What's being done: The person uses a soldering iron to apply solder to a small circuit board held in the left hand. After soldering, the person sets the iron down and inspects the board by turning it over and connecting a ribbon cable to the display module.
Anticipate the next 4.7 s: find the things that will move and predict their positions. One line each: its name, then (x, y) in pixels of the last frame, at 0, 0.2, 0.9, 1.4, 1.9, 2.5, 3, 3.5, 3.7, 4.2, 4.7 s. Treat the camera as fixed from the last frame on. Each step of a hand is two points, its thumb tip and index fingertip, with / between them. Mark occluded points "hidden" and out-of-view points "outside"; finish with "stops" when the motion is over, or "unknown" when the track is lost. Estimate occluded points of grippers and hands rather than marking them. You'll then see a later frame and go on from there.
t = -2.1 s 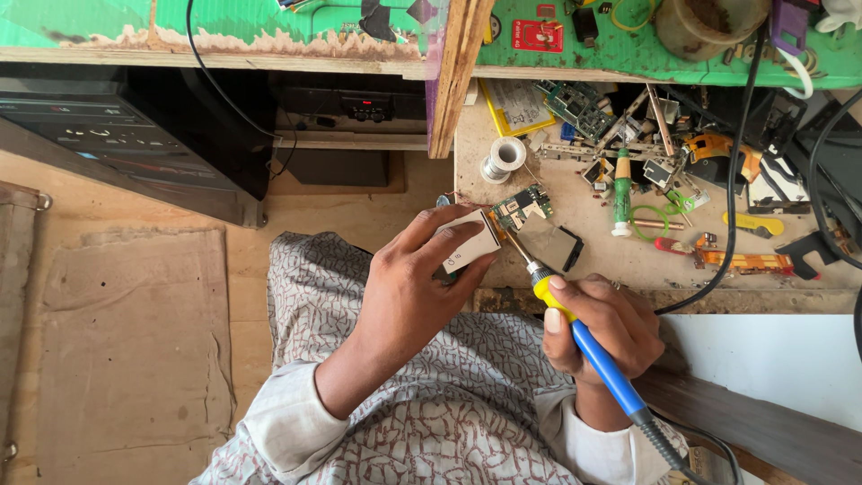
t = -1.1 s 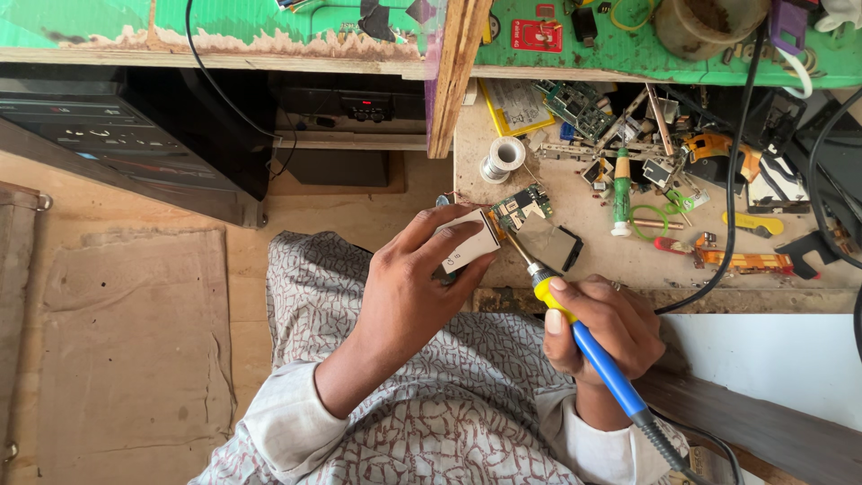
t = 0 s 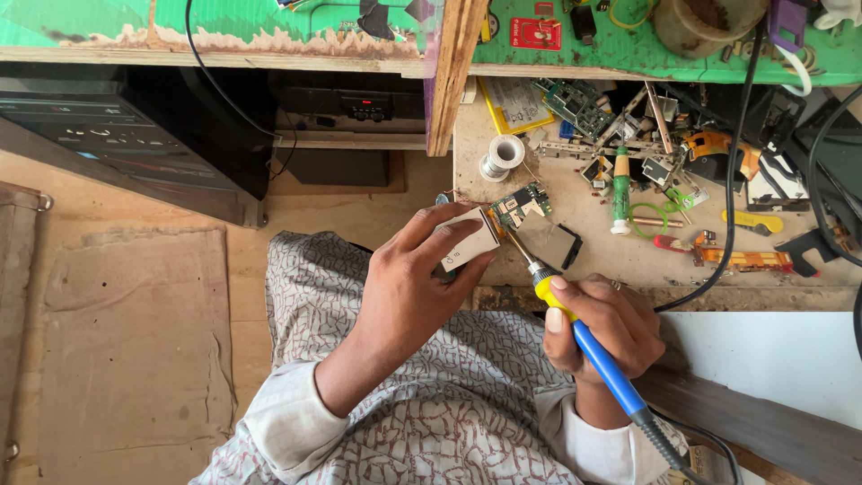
blue and yellow soldering iron: (576, 326) (576, 326) (581, 331) (581, 330) (581, 332) (581, 333) (581, 332) (581, 330) (580, 330) (593, 331) (776, 311)
right hand: (558, 303)/(562, 279) (558, 304)/(561, 281) (564, 310)/(567, 282) (563, 310)/(567, 283) (563, 311)/(565, 284) (564, 311)/(566, 285) (562, 311)/(564, 285) (563, 308)/(564, 284) (562, 309)/(564, 283) (577, 312)/(581, 286) (766, 297)/(773, 276)

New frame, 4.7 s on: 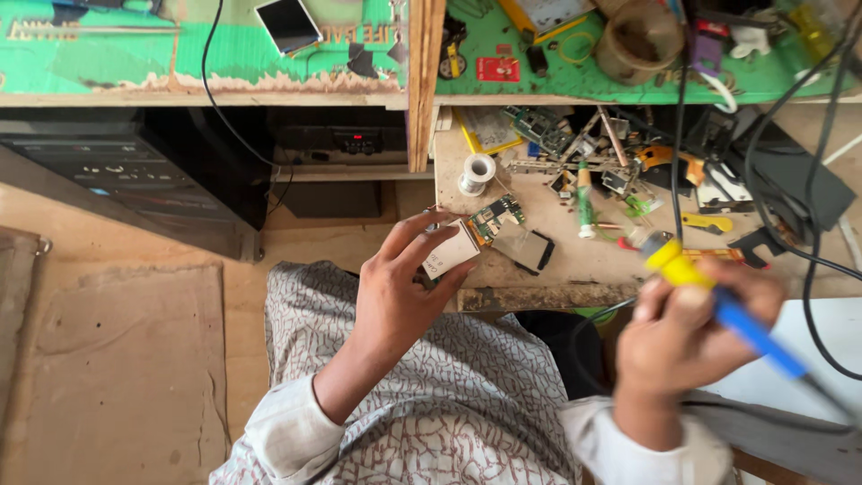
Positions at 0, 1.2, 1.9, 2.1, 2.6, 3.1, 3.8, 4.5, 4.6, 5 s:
green phone circuit board with attached display: (478, 230) (477, 243) (479, 243) (495, 226) (496, 224) (495, 231) (491, 229) (494, 220) (491, 222) (484, 230)
grey metal plate with black edge: (525, 247) (525, 247) (525, 247) (525, 247) (526, 243) (530, 231) (519, 211) (455, 246) (444, 255) (456, 257)
left hand: (470, 265)/(456, 228) (359, 339)/(349, 321) (479, 236)/(477, 217) (491, 218)/(489, 195) (486, 218)/(484, 205) (489, 216)/(491, 206) (488, 198)/(493, 191) (442, 223)/(451, 199) (445, 218)/(448, 202) (447, 237)/(446, 213)
right hand: (701, 287)/(710, 270) (599, 154)/(597, 122) (506, 379)/(513, 349) (526, 279)/(540, 245) (524, 267)/(542, 213) (537, 242)/(543, 204) (514, 223)/(530, 197) (448, 260)/(462, 218) (441, 271)/(457, 228) (522, 226)/(521, 202)

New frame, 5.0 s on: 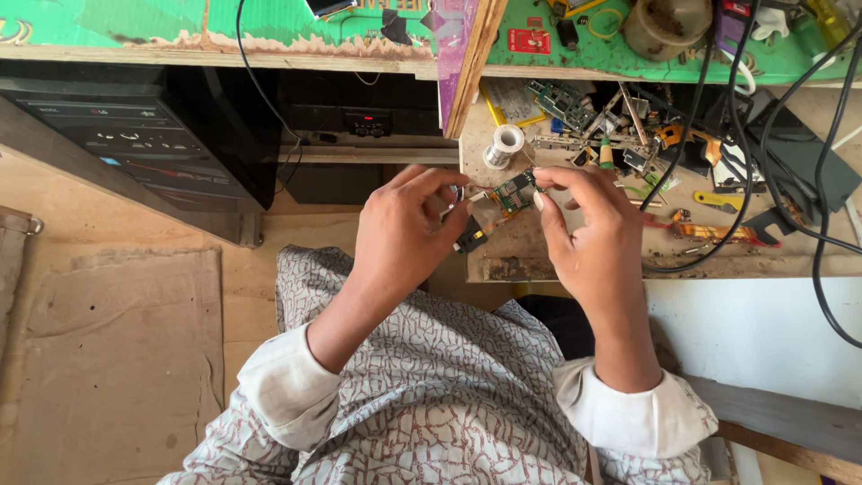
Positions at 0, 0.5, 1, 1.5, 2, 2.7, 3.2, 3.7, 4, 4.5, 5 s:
green phone circuit board with attached display: (504, 201) (503, 198) (513, 193) (519, 192) (519, 194) (516, 202) (499, 246) (514, 286) (515, 291) (510, 282) (512, 278)
grey metal plate with black edge: (475, 226) (465, 209) hidden hidden hidden (480, 234) (469, 284) (489, 329) (490, 331) (483, 324) (490, 328)
left hand: (467, 207)/(466, 183) (480, 209)/(479, 190) (502, 192)/(502, 166) (510, 196)/(512, 167) (511, 199)/(512, 173) (509, 195)/(507, 182) (471, 249)/(491, 215) (480, 300)/(506, 263) (479, 307)/(500, 277) (467, 296)/(487, 265) (470, 304)/(483, 267)
right hand: (541, 197)/(542, 172) (524, 212)/(522, 200) (528, 196)/(546, 170) (538, 184)/(553, 174) (536, 176)/(551, 173) (540, 178)/(547, 156) (521, 202)/(534, 170) (534, 246)/(559, 212) (540, 257)/(563, 218) (525, 302)/(551, 250) (522, 293)/(549, 260)

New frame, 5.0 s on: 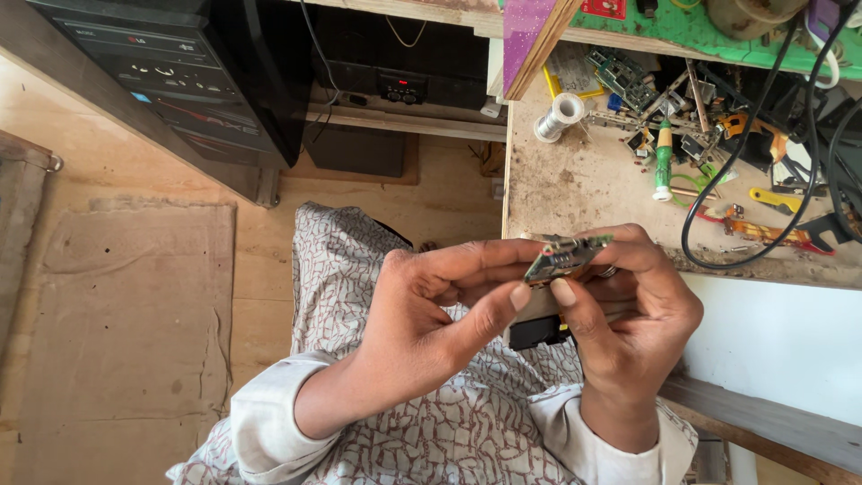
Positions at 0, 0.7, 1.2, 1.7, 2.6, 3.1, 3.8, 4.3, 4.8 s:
green phone circuit board with attached display: (559, 267) (549, 263) (539, 256) (535, 260) (506, 254) (504, 250) (430, 244) (376, 244) (334, 252)
grey metal plate with black edge: (537, 318) (530, 303) (524, 303) (518, 302) (495, 289) (492, 281) (424, 280) (378, 279) (336, 287)
left hand: (519, 290)/(534, 252) (511, 278)/(529, 245) (506, 274)/(522, 236) (501, 275)/(516, 236) (471, 268)/(483, 229) (468, 265)/(482, 228) (414, 250)/(420, 223) (358, 247)/(367, 220) (318, 259)/(328, 231)
right hand: (565, 284)/(599, 253) (580, 282)/(574, 256) (565, 273)/(568, 252) (563, 275)/(558, 250) (543, 240)/(541, 236) (538, 243)/(537, 234) (474, 229)/(467, 218) outside outside

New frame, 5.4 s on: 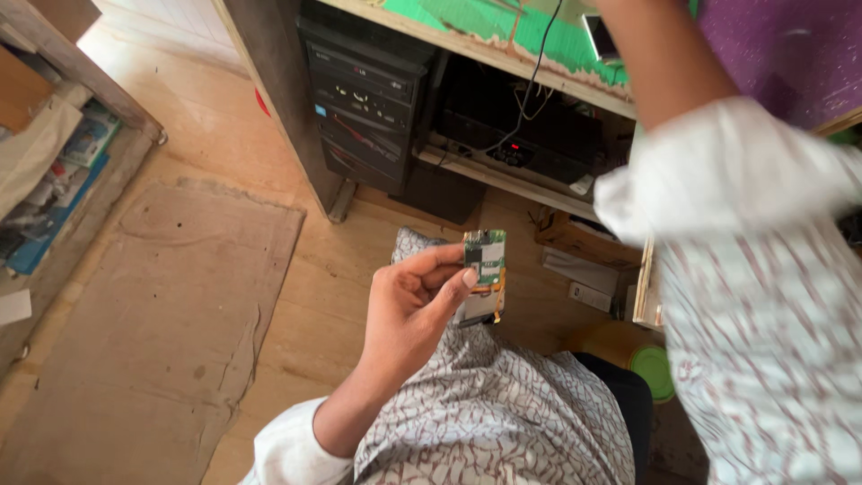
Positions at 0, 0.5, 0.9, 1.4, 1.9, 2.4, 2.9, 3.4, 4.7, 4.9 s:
green phone circuit board with attached display: (482, 275) (552, 269) (580, 289) (593, 295) (607, 306) (617, 313) (632, 322) (648, 348) (582, 296) (577, 296)
grey metal plate with black edge: (478, 307) (525, 329) hidden hidden hidden hidden hidden hidden hidden hidden
black and cream phone battery: hidden (569, 313) (580, 327) (588, 332) (595, 339) (602, 344) (618, 345) (649, 362) hidden hidden
left hand: (472, 275)/(477, 250) (532, 292)/(544, 270) (555, 319)/(564, 296) (578, 328)/(581, 300) (586, 332)/(589, 309) (593, 337)/(595, 321) (606, 340)/(606, 320) (610, 359)/(629, 322) (576, 330)/(576, 275) (582, 328)/(581, 278)
right hand: (561, 79)/(578, 62) (579, 322)/(594, 286) (590, 334)/(606, 297) (592, 339)/(609, 306) (606, 338)/(613, 320) (615, 338)/(616, 327) (624, 342)/(632, 326) (635, 348)/(651, 335) (615, 343)/(610, 303) (601, 341)/(586, 314)

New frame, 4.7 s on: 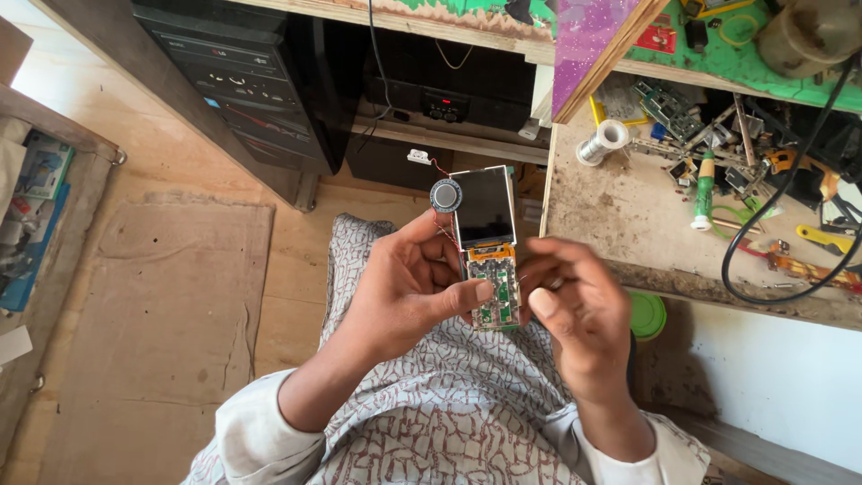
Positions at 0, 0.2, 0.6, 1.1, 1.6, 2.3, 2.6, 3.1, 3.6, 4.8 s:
green phone circuit board with attached display: (490, 252) (493, 252) (546, 263) (636, 245) (649, 219) (645, 222) stops
left hand: (486, 290)/(485, 231) (493, 287)/(492, 233) (539, 298)/(545, 239) (625, 278)/(640, 224) (639, 251)/(656, 196) (640, 251)/(655, 206) (638, 250)/(653, 202) (635, 251)/(650, 208) stops
right hand: (537, 296)/(531, 254) (528, 295)/(515, 269) (569, 301)/(557, 282) (659, 279)/(641, 258) (667, 251)/(653, 236) (663, 253)/(647, 238) stops

